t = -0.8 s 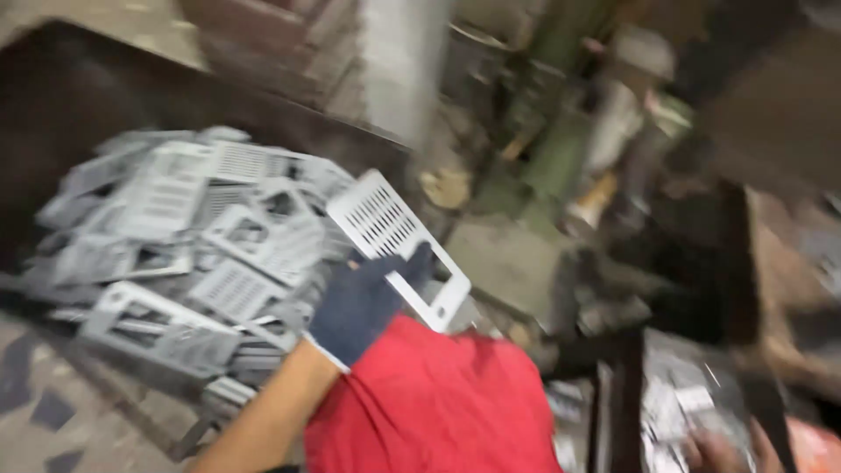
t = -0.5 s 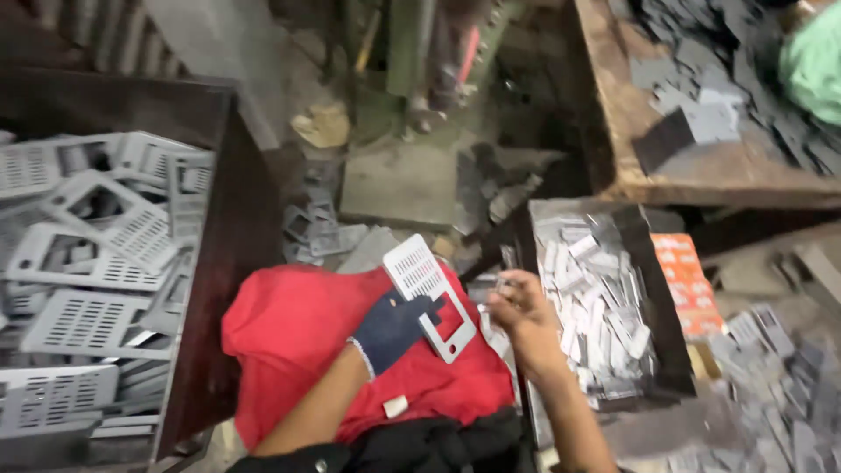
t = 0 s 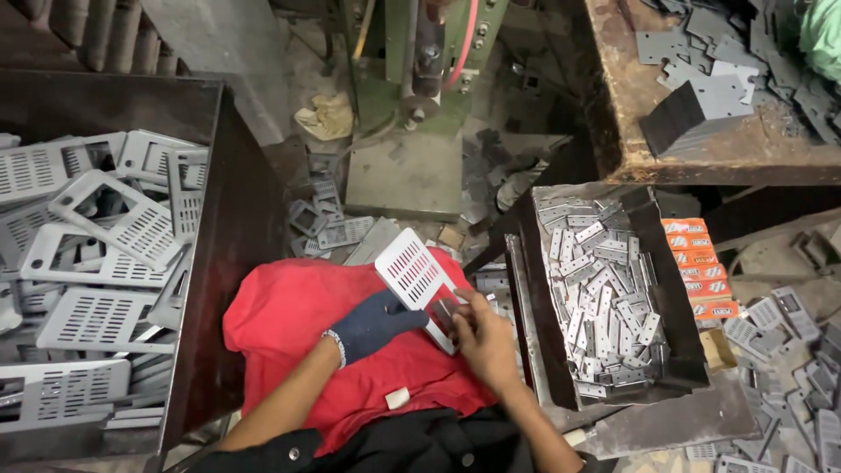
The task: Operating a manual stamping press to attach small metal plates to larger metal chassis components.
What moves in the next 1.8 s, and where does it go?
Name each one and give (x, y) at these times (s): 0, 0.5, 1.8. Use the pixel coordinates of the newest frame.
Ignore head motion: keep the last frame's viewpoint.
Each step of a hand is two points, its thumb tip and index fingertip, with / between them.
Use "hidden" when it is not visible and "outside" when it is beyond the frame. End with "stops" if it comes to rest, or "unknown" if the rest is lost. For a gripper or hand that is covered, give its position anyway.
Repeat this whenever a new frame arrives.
gray slotted metal chassis panel: (423, 285) (403, 241) (354, 174)
small metal hinge plate: (451, 309) (502, 267) (412, 206)
left hand: (421, 318)/(429, 310) (401, 275)/(411, 265) (350, 213)/(343, 184)
right hand: (458, 318)/(458, 291) (485, 279)/(508, 257) (478, 225)/(460, 210)

